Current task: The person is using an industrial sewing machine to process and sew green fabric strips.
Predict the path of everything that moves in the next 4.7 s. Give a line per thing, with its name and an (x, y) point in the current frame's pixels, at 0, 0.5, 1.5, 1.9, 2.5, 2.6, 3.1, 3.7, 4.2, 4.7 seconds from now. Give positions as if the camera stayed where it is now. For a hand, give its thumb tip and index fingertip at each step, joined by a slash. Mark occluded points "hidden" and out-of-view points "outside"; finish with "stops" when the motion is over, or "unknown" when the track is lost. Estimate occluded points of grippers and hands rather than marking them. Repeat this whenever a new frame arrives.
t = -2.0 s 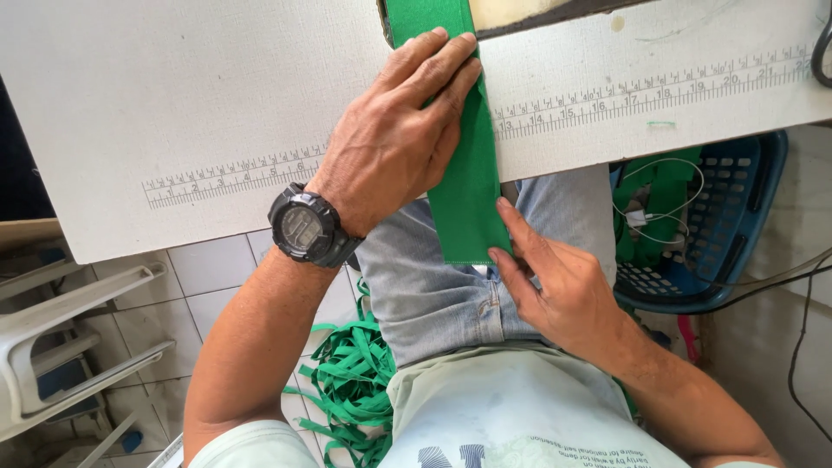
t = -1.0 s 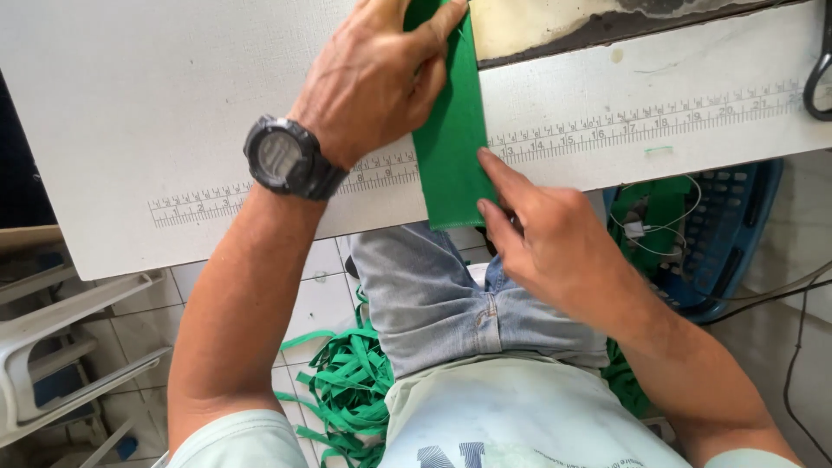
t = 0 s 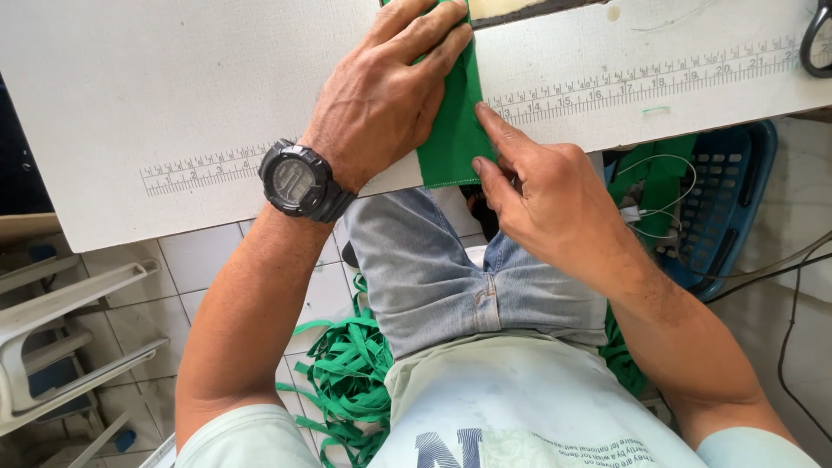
long green fabric strip: (455, 110) (454, 107) outside outside outside outside outside outside outside outside
left hand: (452, 66)/(470, 27) (439, 71)/(468, 24) outside outside (462, 75)/(461, 58) (466, 85)/(470, 63) (455, 79)/(476, 18) (451, 73)/(472, 26) (449, 77)/(469, 25) (447, 59)/(465, 4)
right hand: (476, 168)/(476, 101) (476, 167)/(472, 102) (521, 60)/outside (529, 77)/(543, 38) (477, 85)/(504, 59) (472, 86)/(488, 63) (482, 81)/(473, 59) (478, 80)/(473, 49) (478, 75)/(469, 54) (469, 54)/(468, 54)

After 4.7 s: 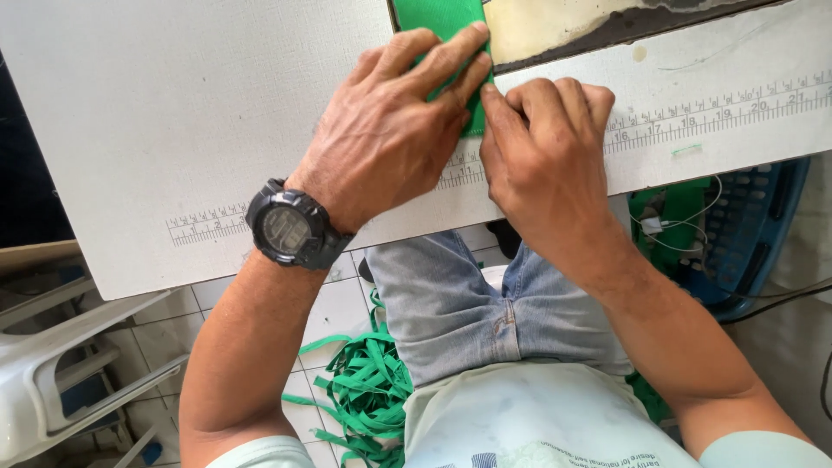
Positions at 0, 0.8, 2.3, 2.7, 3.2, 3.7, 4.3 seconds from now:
long green fabric strip: (437, 16) (474, 72) (448, 34) (444, 23) (448, 16) (443, 21) (446, 24)
left hand: (466, 108)/(484, 55) (452, 74)/(478, 40) (465, 99)/(485, 64) (481, 94)/(488, 63) (482, 75)/(482, 62) (473, 81)/(477, 75) (475, 78)/(462, 91)
right hand: (489, 103)/(488, 103) (511, 101)/(518, 69) (509, 96)/(509, 68) (489, 71)/(508, 72) (475, 73)/(505, 64) (488, 69)/(501, 72) (487, 73)/(495, 72)

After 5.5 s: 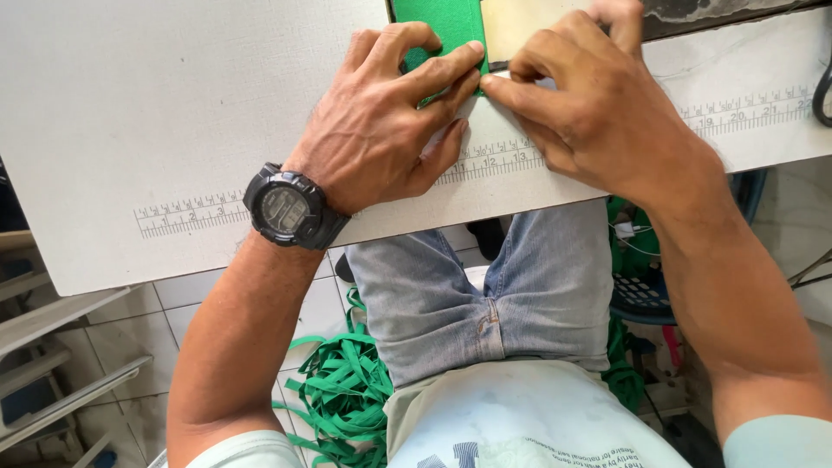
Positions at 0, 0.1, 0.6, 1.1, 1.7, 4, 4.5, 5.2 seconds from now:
long green fabric strip: (445, 21) (449, 29) (445, 24) outside outside outside outside (369, 14)
left hand: (465, 116)/(478, 71) (467, 124)/(478, 70) (465, 121)/(474, 76) (469, 124)/(480, 70) (447, 67)/(473, 10) outside outside outside
right hand: (506, 87)/(499, 89) (522, 94)/(508, 79) (520, 97)/(491, 84) (511, 95)/(488, 77) (503, 46)/(482, 14) unknown

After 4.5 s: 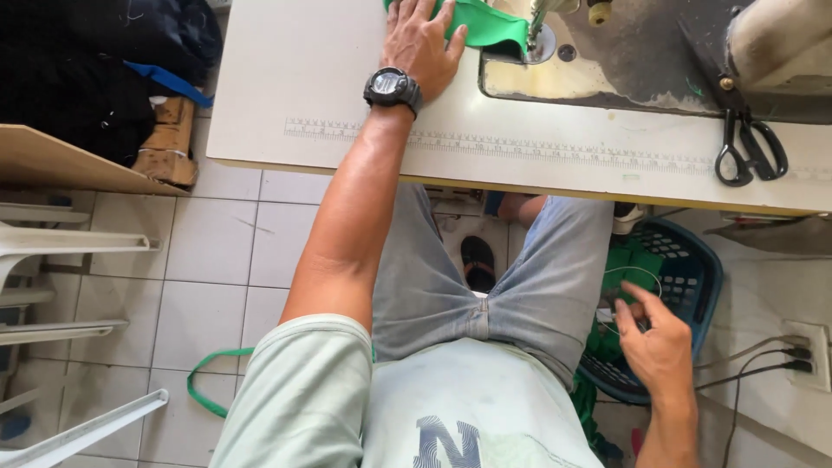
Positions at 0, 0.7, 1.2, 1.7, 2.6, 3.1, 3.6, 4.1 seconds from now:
long green fabric strip: (478, 22) (470, 44) outside (361, 86) (424, 145) (373, 216) (394, 190) (383, 200)
green fabric strip: hidden hidden hidden hidden hidden hidden outside (427, 29)
black scissors: (733, 107) (733, 107) (733, 107) (733, 107) (733, 107) (733, 107) (746, 111) (682, 117)
left hand: (466, 30)/outside (471, 24)/outside (466, 46)/(469, 17) (458, 138)/(445, 138) (461, 80)/(434, 52) (449, 79)/(419, 52) (417, 84)/(410, 68) (436, 102)/(425, 31)
right hand: (617, 311)/(626, 283) (616, 239)/(619, 210) (603, 213)/(601, 182) (522, 222)/(522, 200) (489, 201)/(486, 205) (506, 207)/(506, 213) (670, 74)/(687, 47) (623, 95)/(607, 73)

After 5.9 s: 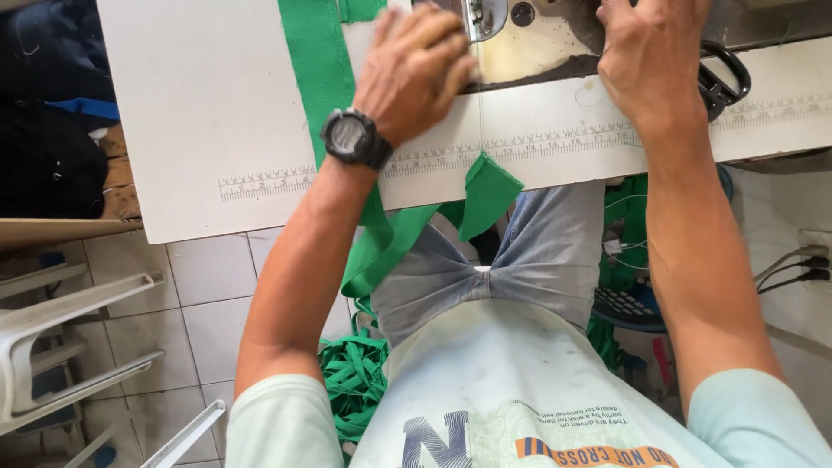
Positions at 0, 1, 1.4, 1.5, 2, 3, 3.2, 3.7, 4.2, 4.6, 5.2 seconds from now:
long green fabric strip: (374, 241) (424, 276) (459, 280) (458, 284) (452, 285) (451, 269) stops
left hand: (471, 62)/(463, 42) (480, 87)/(499, 57) (489, 102)/(496, 58) (491, 115)/(484, 54) (471, 73)/(472, 78) (470, 94)/(506, 59) (480, 98)/(511, 61) (479, 93)/(504, 52) (471, 90)/(491, 63) (471, 84)/(490, 64) (495, 80)/(488, 53)

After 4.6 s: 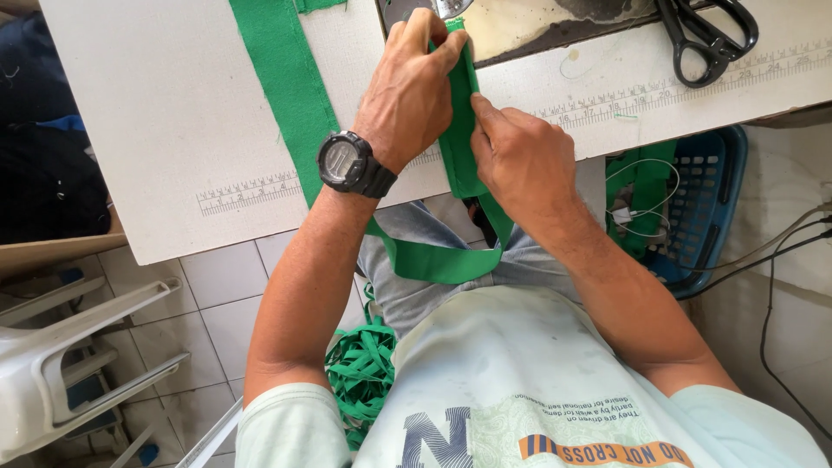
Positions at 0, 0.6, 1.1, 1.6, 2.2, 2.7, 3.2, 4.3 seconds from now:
left hand: (439, 65)/(457, 40) (466, 57)/(453, 28) (467, 53)/(453, 38) (469, 55)/(451, 37) (469, 55)/(455, 25) (469, 55)/(455, 31) (469, 56)/(457, 31) (449, 27)/outside
right hand: (480, 122)/(474, 98) (482, 129)/(475, 98) (482, 131)/(474, 99) (483, 142)/(478, 112) (489, 146)/(479, 111) (488, 146)/(478, 109) (488, 146)/(477, 110) (470, 113)/(461, 76)

